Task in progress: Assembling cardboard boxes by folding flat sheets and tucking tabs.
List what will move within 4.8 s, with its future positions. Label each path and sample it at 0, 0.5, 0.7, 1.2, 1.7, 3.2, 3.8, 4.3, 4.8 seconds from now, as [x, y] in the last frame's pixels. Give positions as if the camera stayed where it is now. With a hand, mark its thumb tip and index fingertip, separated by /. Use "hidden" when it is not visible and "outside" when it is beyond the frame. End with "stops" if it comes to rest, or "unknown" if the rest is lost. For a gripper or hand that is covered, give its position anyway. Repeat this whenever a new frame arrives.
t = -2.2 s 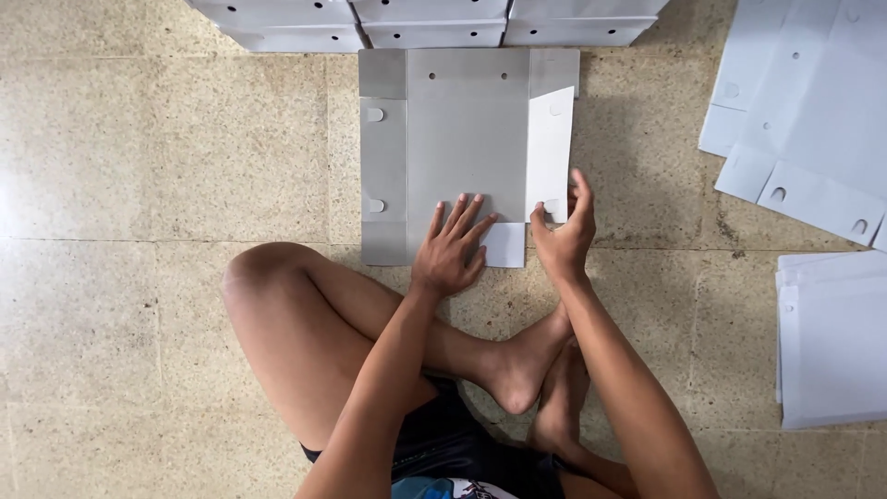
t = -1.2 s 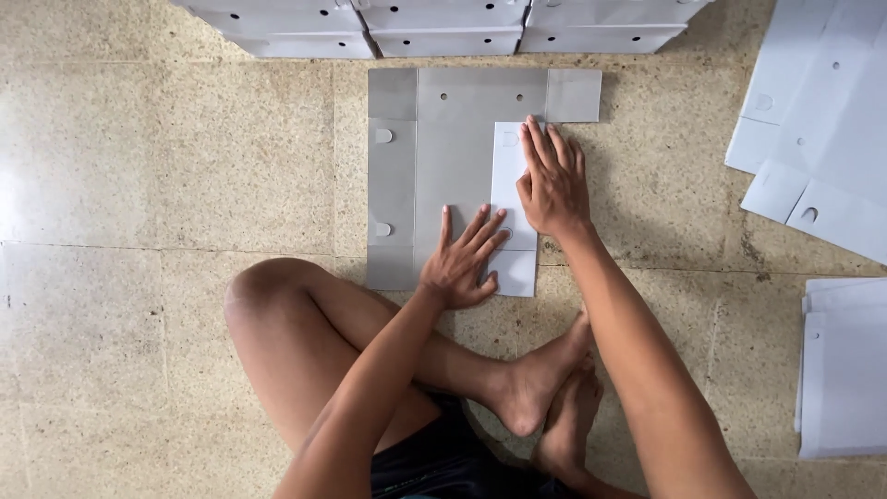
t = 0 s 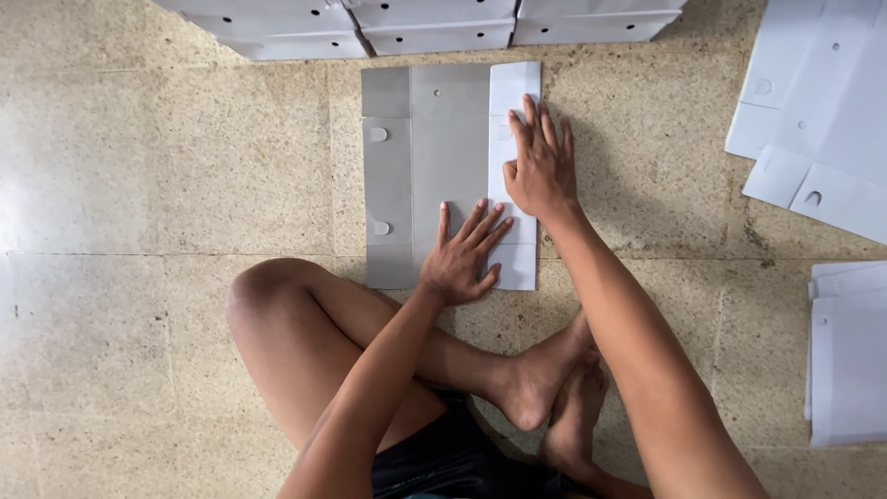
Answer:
left hand: [496, 268]/[511, 219] [499, 270]/[508, 221] [501, 272]/[509, 220] [495, 272]/[501, 219] [501, 276]/[502, 219] [500, 274]/[505, 220] [501, 263]/[502, 206] [500, 265]/[501, 209] [501, 263]/[494, 205]
right hand: [519, 160]/[512, 114] [518, 200]/[522, 158] [523, 208]/[549, 167] [486, 114]/[501, 62] [503, 181]/[520, 137] [514, 215]/[520, 175] [508, 185]/[517, 142] [504, 121]/[526, 81] [503, 179]/[518, 137]

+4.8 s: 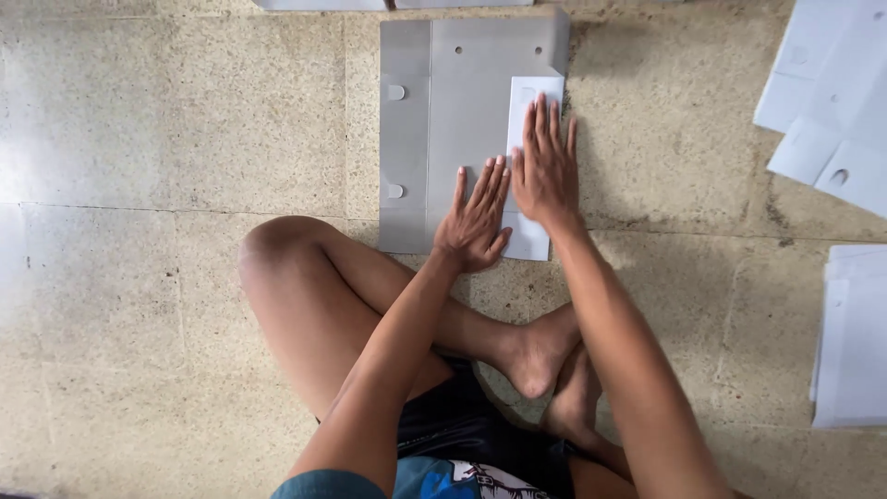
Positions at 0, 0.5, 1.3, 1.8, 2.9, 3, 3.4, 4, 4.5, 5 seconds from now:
grey and white cardboard box blank: [492, 143] [492, 138] [489, 145] [538, 169] [539, 168] [537, 164] [540, 173] [541, 168] [543, 159] [541, 154]
left hand: [508, 230]/[506, 171] [507, 229]/[511, 167] [505, 228]/[504, 172] [445, 227]/[405, 198] [453, 217]/[398, 186] [442, 213]/[385, 189] [486, 236]/[476, 206] [450, 223]/[413, 189] [507, 229]/[503, 192] [504, 171]/[505, 129]
right hand: [516, 146]/[534, 104] [543, 169]/[571, 127] [517, 140]/[545, 97] [544, 212]/[585, 172] [491, 235]/[558, 171] [488, 235]/[555, 171] [491, 237]/[556, 172] [494, 234]/[556, 168] [528, 207]/[523, 165] [526, 212]/[510, 178]

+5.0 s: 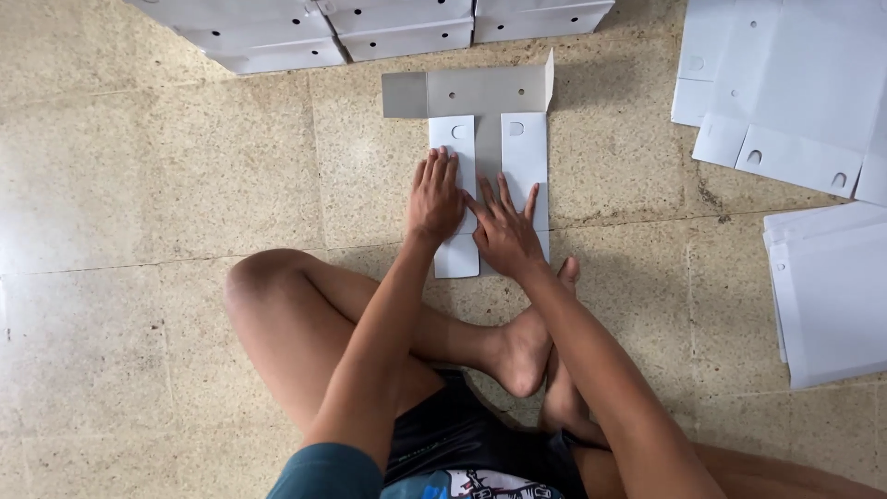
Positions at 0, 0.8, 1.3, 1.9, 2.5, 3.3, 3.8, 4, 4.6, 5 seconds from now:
grey and white cardboard box blank: [488, 172] [488, 181] [488, 185] [490, 181] [488, 183] [486, 183] [487, 184] [486, 183] [481, 193] [478, 191]
left hand: [459, 192]/[454, 155] [473, 157]/[475, 113] [460, 191]/[454, 150] [462, 164]/[453, 120] [455, 155]/[447, 111] [460, 155]/[460, 110] [462, 194]/[455, 151] [440, 212]/[441, 181] [429, 148]/[413, 135] [447, 172]/[436, 134]
right hand: [483, 224]/[465, 195] [478, 230]/[477, 201] [476, 235]/[476, 192] [480, 229]/[475, 193] [481, 228]/[470, 197] [479, 228]/[469, 197] [478, 229]/[469, 198] [479, 231]/[468, 200] [475, 240]/[461, 212] [463, 223]/[457, 209]

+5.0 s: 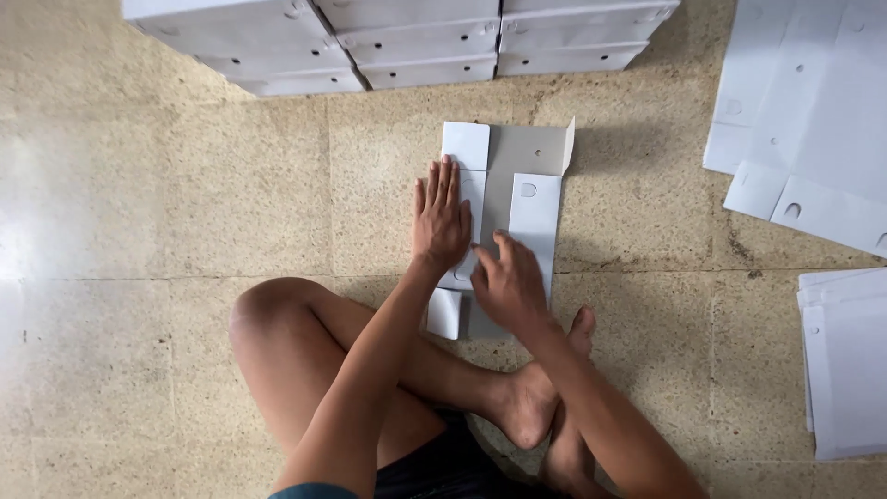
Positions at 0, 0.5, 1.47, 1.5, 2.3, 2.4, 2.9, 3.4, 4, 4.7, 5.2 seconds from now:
grey and white cardboard box blank: [498, 229] [497, 229] [537, 236] [544, 238] [527, 269] [511, 271] [523, 240] [519, 203] [512, 193] [517, 196] [518, 187]
left hand: [466, 205]/[456, 165] [453, 208]/[449, 168] [467, 219]/[433, 173] [468, 234]/[441, 190] [481, 344]/[484, 317] [487, 353]/[508, 340] [477, 301]/[458, 256] [499, 303]/[469, 239] [451, 293]/[460, 248] [518, 255]/[518, 248] [548, 221]/[562, 258]
right hand: [480, 264]/[474, 246] [436, 83]/[439, 123] [572, 256]/[576, 227] [589, 258]/[596, 230] unknown

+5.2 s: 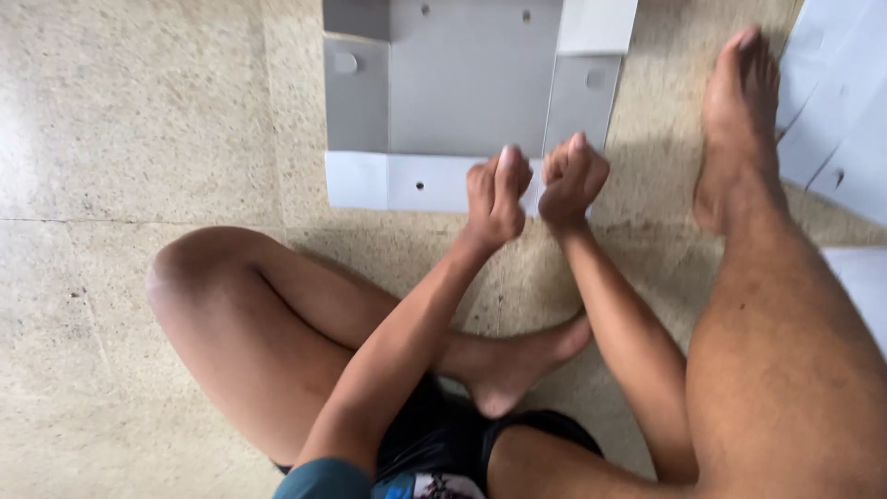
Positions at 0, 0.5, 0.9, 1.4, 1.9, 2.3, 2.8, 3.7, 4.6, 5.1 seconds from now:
grey and white cardboard box blank: [471, 100] [466, 103] [481, 104] [494, 105] [492, 148] [440, 171] [463, 132] stops
left hand: [506, 149]/[522, 194] [466, 139]/[482, 183] [434, 146]/[455, 191] [379, 142]/[414, 174] [358, 170]/[390, 191] [400, 191]/[413, 187] [439, 148]/[446, 149] [413, 148]/[422, 126] [422, 164]/[400, 114] [431, 169]/[434, 123]
right hand: [589, 137]/[558, 181] [556, 164]/[543, 210] [533, 146]/[528, 195] [545, 155]/[528, 196] outside/[806, 123] [571, 197]/[584, 210] [492, 160]/[480, 195] [550, 151]/[529, 176] [554, 159]/[607, 115] [532, 166]/[529, 128]

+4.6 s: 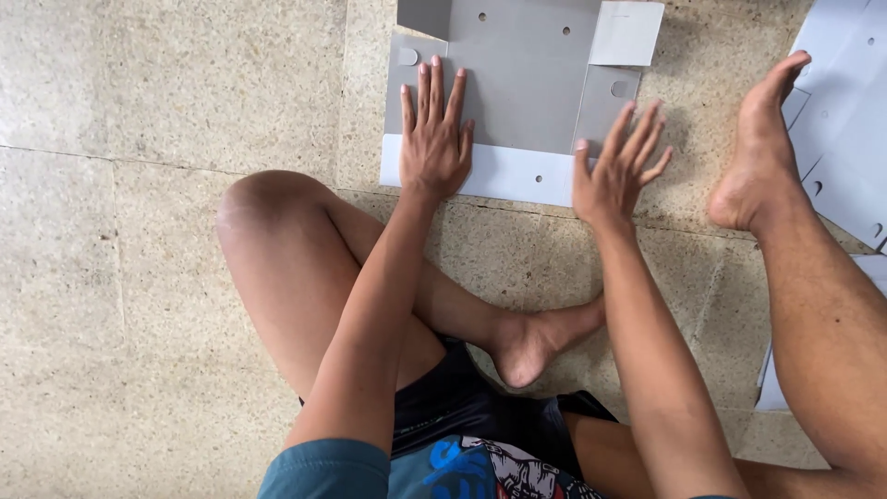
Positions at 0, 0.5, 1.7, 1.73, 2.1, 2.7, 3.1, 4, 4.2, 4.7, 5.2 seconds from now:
grey and white cardboard box blank: [511, 98] [505, 98] [525, 152] [526, 157] [544, 125] [541, 107] [528, 101] [544, 46] [538, 53] [534, 62] [532, 71]
left hand: [468, 122]/[457, 69] [474, 129]/[483, 86] [464, 189]/[452, 139] [464, 192]/[454, 141] [499, 206]/[508, 163] [466, 193]/[462, 175] [448, 155]/[445, 104] [504, 94]/[520, 105] [515, 38]/[514, 89] [538, 63]/[535, 100] [547, 67]/[542, 113]
right hand: [585, 136]/[635, 103] [565, 140]/[569, 103] [495, 168]/[494, 169] [505, 173]/[500, 159] [511, 161]/[544, 125] [585, 217]/[600, 158] [602, 179]/[639, 154] [593, 68]/[559, 105] [591, 66]/[565, 112] [636, 64]/[608, 103] [625, 62]/[592, 98]

